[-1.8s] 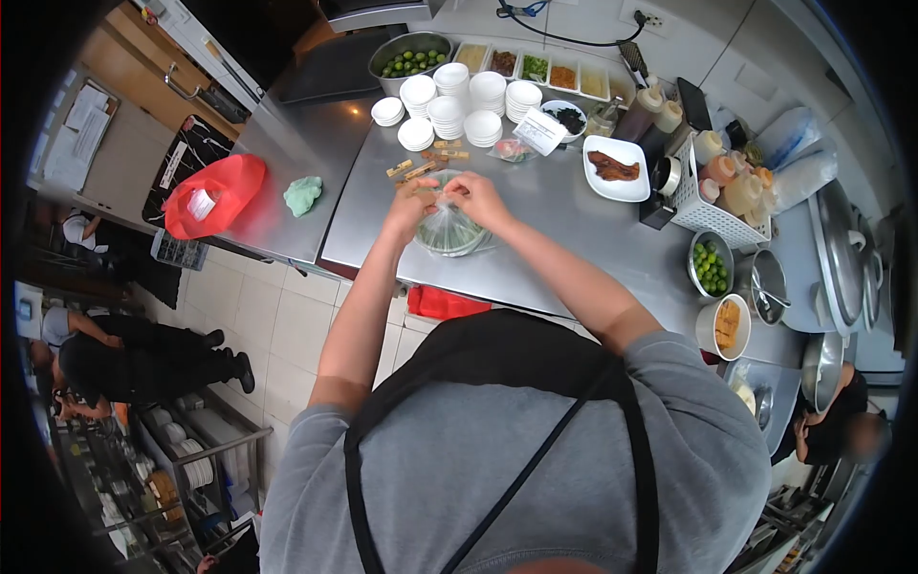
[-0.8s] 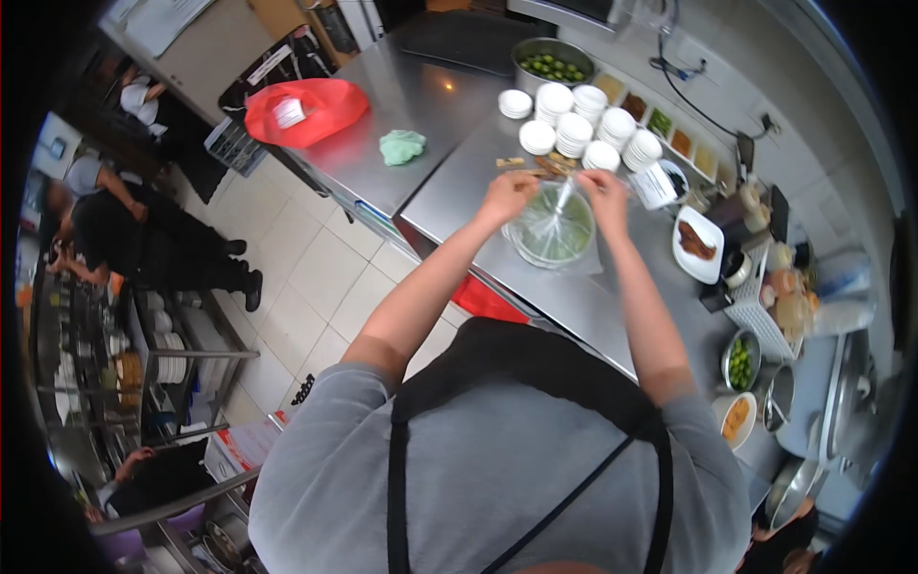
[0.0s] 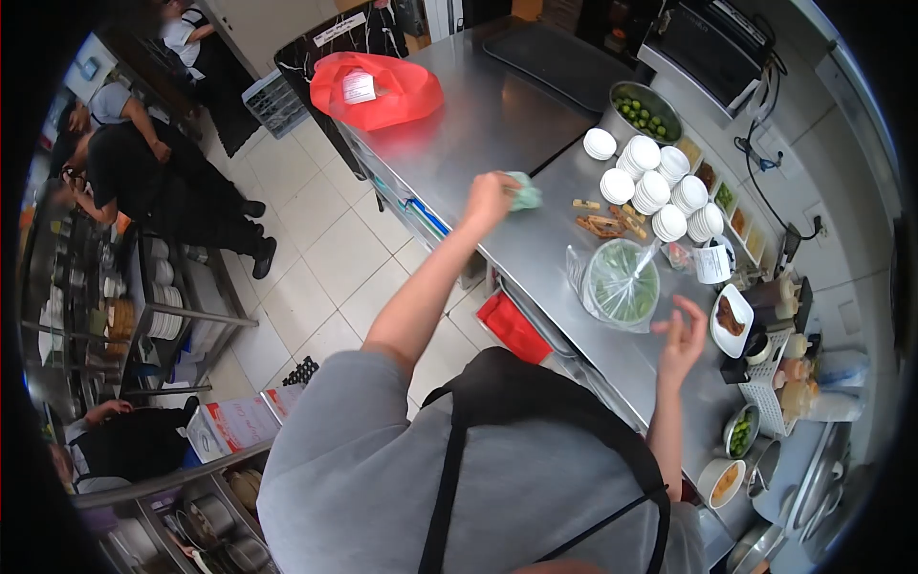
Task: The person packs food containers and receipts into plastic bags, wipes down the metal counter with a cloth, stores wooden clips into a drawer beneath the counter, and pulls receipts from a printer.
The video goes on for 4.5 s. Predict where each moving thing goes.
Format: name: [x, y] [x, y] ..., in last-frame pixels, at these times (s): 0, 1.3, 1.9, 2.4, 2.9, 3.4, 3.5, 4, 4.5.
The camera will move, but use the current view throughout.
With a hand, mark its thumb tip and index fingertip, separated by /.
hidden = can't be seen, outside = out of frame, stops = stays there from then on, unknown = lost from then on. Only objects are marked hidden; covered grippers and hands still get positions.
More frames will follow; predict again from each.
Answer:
green cloth: [522, 191] [679, 501] [707, 453] [715, 394] stops
white paper bowl of fried food: [723, 482] [730, 486] [694, 402] [674, 358] [673, 364] stops
left hand: [510, 196]/[520, 189] [728, 477]/[719, 471] [684, 395]/[679, 393] [653, 353]/[651, 353] [657, 353]/[653, 351] [662, 355]/[659, 350] stops
right hand: [673, 313]/[681, 300] [680, 521]/[689, 512] [734, 474]/[738, 460] unknown

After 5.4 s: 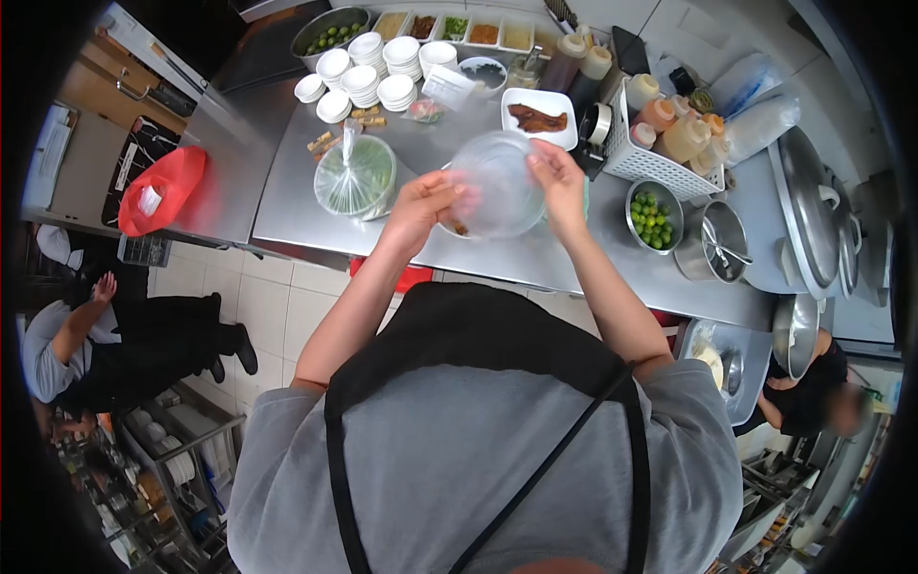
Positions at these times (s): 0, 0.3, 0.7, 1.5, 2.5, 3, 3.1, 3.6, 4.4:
white paper bowl of fried food: [459, 220] [471, 202] [466, 200] [476, 201] [483, 184] [483, 184] [483, 184] [480, 193] [489, 188]
clear round plastic lid: [496, 184] [472, 197] [465, 197] [476, 198] [481, 184] [481, 184] [481, 184] [479, 192] [497, 182]
left hand: [452, 182]/[460, 174] [423, 174]/[427, 170] [430, 181]/[431, 171] [464, 160]/[459, 171] [601, 161]/[596, 170] [463, 117]/[463, 118] [444, 135]/[443, 136] [457, 172]/[453, 170] [281, 273]/[284, 270]
right hand: [534, 158]/[533, 145] [516, 173]/[515, 169] [499, 180]/[501, 170] [495, 166]/[497, 173] [592, 283]/[584, 281] [523, 243]/[523, 252] [503, 244]/[507, 249] [502, 228]/[505, 214] [537, 188]/[534, 182]

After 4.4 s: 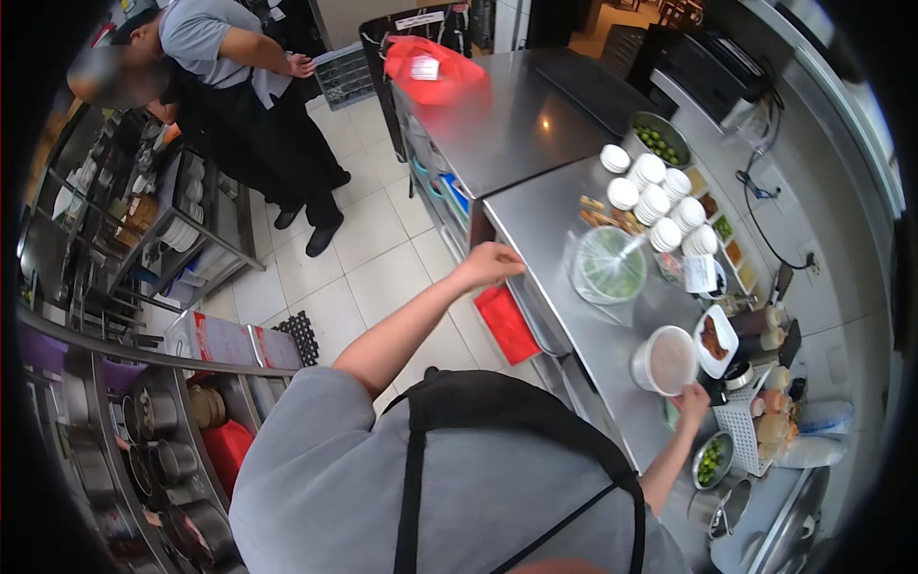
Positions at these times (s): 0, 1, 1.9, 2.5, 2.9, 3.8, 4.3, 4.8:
white paper bowl of fried food: [667, 360] [503, 124] [458, 39] [499, 118] [435, 37] [466, 51] [450, 51] [448, 51]
clear round plastic lid: [673, 360] [505, 124] [463, 40] [503, 119] [439, 36] [467, 49] [450, 47] [449, 49]
red plastic bag with receipt: [435, 72] [439, 73] [436, 85] [454, 92] [419, 65] [453, 78] [443, 72] [439, 78]
left hand: [522, 269]/[518, 267] [436, 66]/[435, 66] [457, 36]/[461, 38] [454, 54]/[462, 45] [476, 44]/[474, 45] [424, 59]/[426, 53] [419, 52]/[416, 50] [420, 70]/[413, 77]
right hand: [686, 385]/[686, 380] [535, 140]/[536, 136] [479, 56]/[479, 56] [522, 136]/[525, 137] [463, 45]/[465, 42] [489, 57]/[493, 59] [469, 54]/[477, 52] [463, 62]/[471, 57]

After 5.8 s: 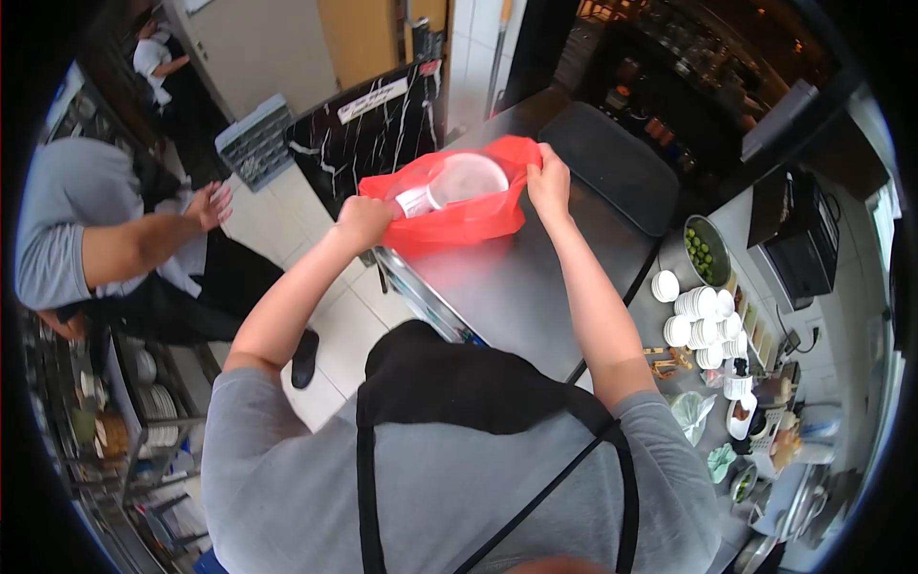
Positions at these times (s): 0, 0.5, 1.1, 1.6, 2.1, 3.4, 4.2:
green cloth: [720, 462] [720, 462] [720, 462] [720, 462] [720, 462] [717, 455] [723, 520]
red plastic bag with receipt: [453, 201] [467, 219] [550, 181] [625, 142] [609, 133] stops
left hand: [378, 235]/[378, 219] [475, 163]/[514, 132] [595, 98]/[601, 97] [644, 86]/[643, 88] [701, 223]/[708, 204] [746, 386]/[750, 381] [739, 395]/[737, 390]
right hand: [536, 162]/[533, 151] [500, 170]/[503, 155] [583, 382]/[599, 374] [593, 390]/[605, 381] [597, 405]/[609, 399] [722, 464]/[729, 460] [725, 524]/[730, 523]

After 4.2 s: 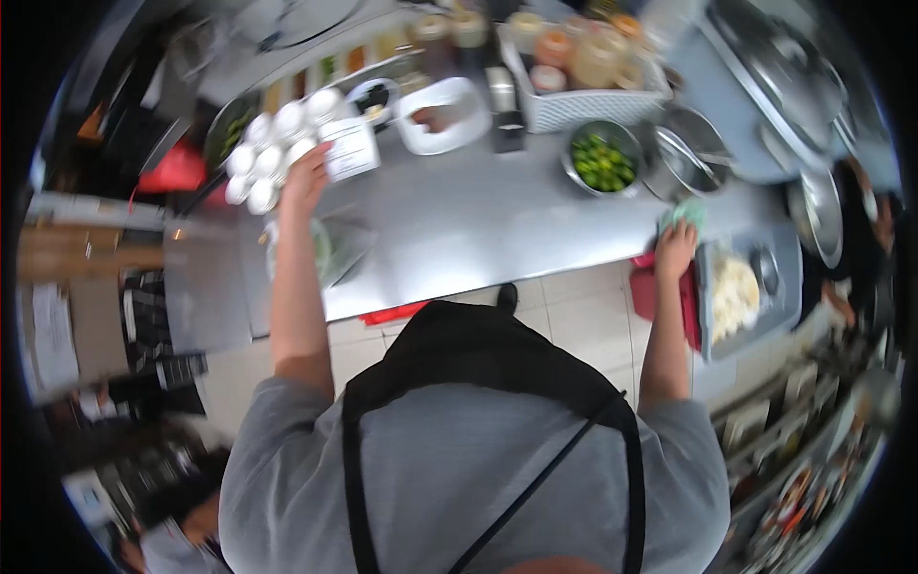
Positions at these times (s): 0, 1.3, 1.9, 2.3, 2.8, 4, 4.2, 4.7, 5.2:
green cloth: [680, 217] [454, 213] [442, 216] stops
red plastic bag: hidden hidden hidden [393, 302] [386, 307] [373, 396] [353, 442] [324, 523] [336, 527]
left hand: [322, 153]/[332, 145] [350, 438]/[353, 435] [419, 457]/[422, 456] [471, 472]/[477, 471] [450, 451]/[453, 450] [368, 417]/[374, 414] [346, 440]/[346, 431] [325, 558]/[316, 549] [338, 563]/[332, 558]
right hand: [668, 228]/[680, 219] [368, 290]/[357, 275] [407, 329]/[410, 327] [410, 295]/[406, 284] [398, 295]/[402, 285] [379, 428]/[377, 423] [345, 446]/[335, 435] [325, 473]/[325, 468] [294, 484]/[300, 489]

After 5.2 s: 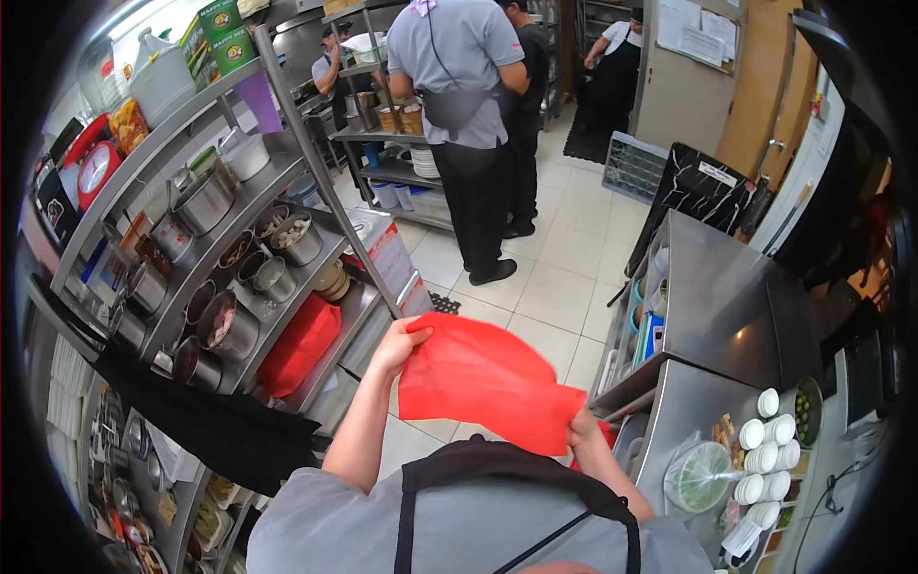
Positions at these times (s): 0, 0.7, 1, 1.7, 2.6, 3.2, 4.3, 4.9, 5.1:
food tub tied in clear plastic bag: [699, 476] [699, 476] [699, 476] [699, 476] [699, 476] [699, 476] [794, 456] [699, 473] [704, 467]
red plastic bag: [485, 383] [553, 377] [598, 402] [678, 404] [655, 413] [654, 398] [710, 476] [710, 449] [720, 440]
left hand: [432, 329]/[440, 322] [499, 321]/[506, 312] [522, 341]/[521, 316] [588, 356]/[592, 345] [661, 396]/[685, 373] [625, 327]/[638, 334] [720, 422]/[734, 415] [702, 422]/[723, 415] [713, 406]/[733, 397]
right hand: [565, 390]/[548, 374] [625, 419]/[626, 404] [644, 427]/[650, 406] [730, 446]/[736, 454] [648, 388]/[646, 378] [689, 459]/[697, 454] [814, 483]/[821, 484] [723, 473]/[727, 472] [723, 475]/[725, 477]

